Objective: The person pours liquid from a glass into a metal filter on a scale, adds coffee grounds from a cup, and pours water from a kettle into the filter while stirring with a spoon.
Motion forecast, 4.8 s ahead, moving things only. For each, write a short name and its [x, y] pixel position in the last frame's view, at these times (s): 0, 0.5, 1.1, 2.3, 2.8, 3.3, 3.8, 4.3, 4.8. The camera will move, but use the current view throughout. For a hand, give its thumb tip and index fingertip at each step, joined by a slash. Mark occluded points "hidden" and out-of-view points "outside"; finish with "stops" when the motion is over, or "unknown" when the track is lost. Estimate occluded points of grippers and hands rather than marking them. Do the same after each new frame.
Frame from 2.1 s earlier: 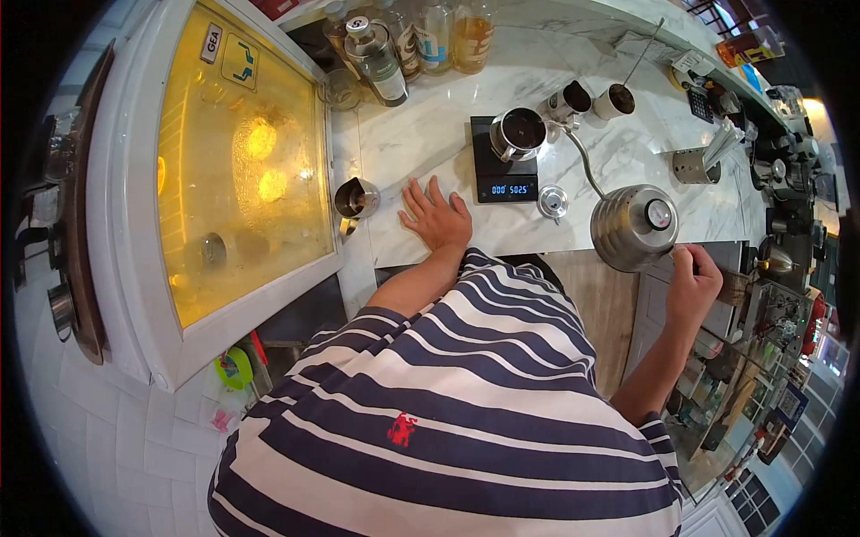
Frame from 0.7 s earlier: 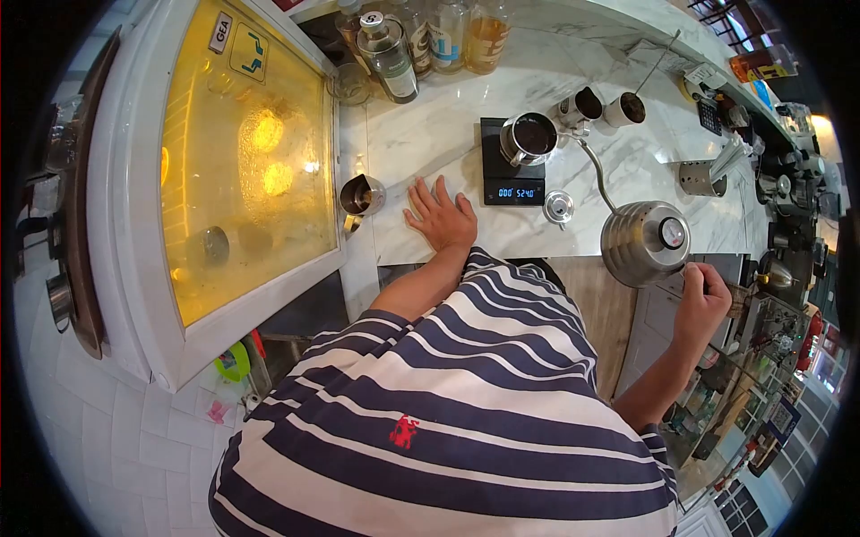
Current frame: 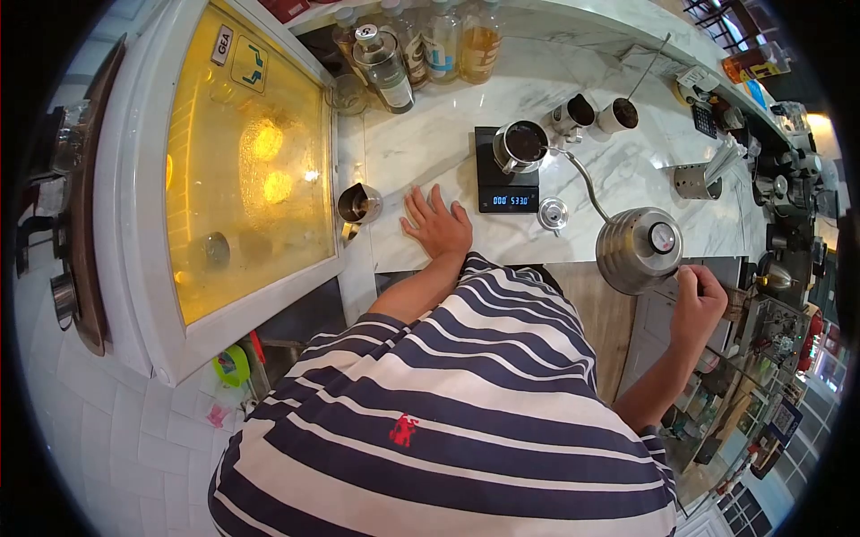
steel gooseneck kettle: [638, 250] [634, 248] [632, 238] [616, 243] [609, 226] [621, 207] [618, 203] stops
right hand: [686, 268]/[679, 273] [683, 266]/[677, 271] [676, 254]/[671, 259] [662, 260]/[656, 263] [647, 245]/[640, 244] [646, 221]/[639, 221] [638, 215]/[631, 217] [637, 210]/[632, 215] [633, 89]/[641, 88]

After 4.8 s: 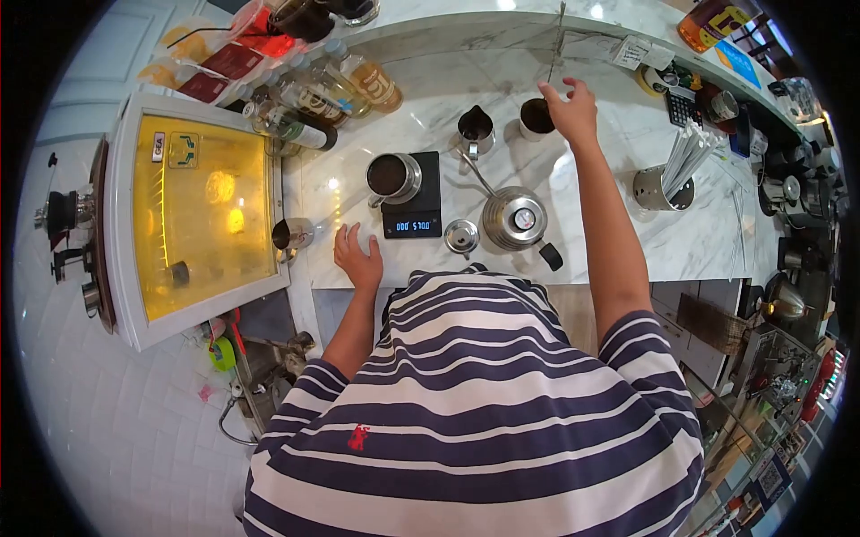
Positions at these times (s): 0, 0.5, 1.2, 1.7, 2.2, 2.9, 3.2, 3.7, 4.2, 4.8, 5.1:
long metal bar spoon: [554, 60] [563, 79] [615, 135] [544, 151] [425, 189] [398, 205] stops
left hand: [373, 239]/[357, 224] [372, 238]/[356, 222] [372, 236]/[351, 220] [367, 232]/[333, 216] [372, 220]/[345, 197] [370, 212]/[368, 204] stops
right hand: [541, 85]/[564, 82] [546, 94]/[549, 102] [607, 124]/[594, 127] [534, 137]/[517, 139] [406, 176]/[407, 174] [391, 186]/[391, 180] stops

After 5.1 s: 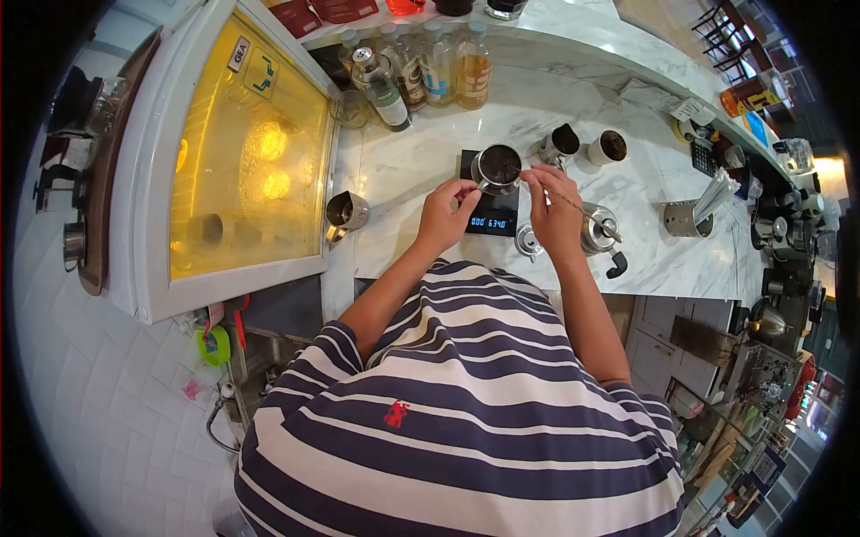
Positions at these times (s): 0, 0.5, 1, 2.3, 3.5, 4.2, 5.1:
long metal bar spoon: [558, 196] [556, 196] [556, 193] [550, 202] [559, 200] [548, 211] [547, 208]

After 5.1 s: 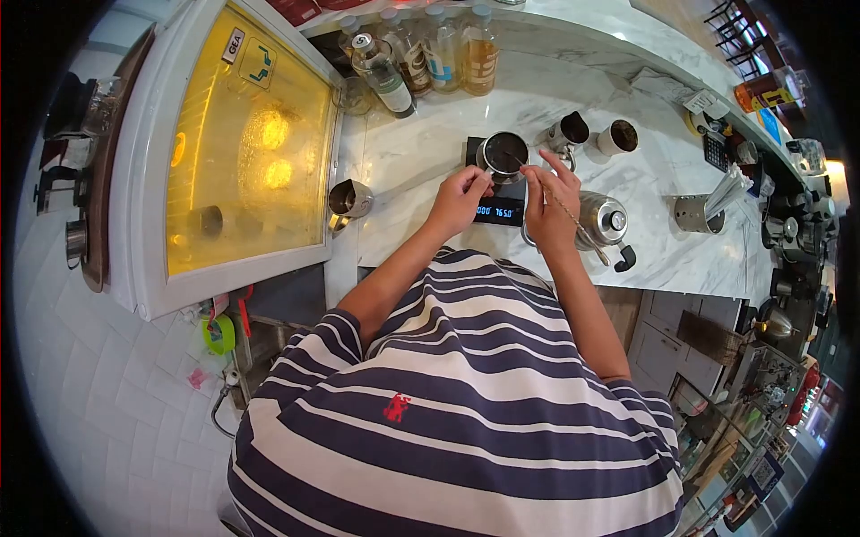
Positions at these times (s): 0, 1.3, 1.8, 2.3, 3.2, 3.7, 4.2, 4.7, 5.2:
long metal bar spoon: [554, 199] [553, 203] [554, 198] [561, 191] [564, 187] [569, 186] [571, 187] [565, 188] [553, 187]

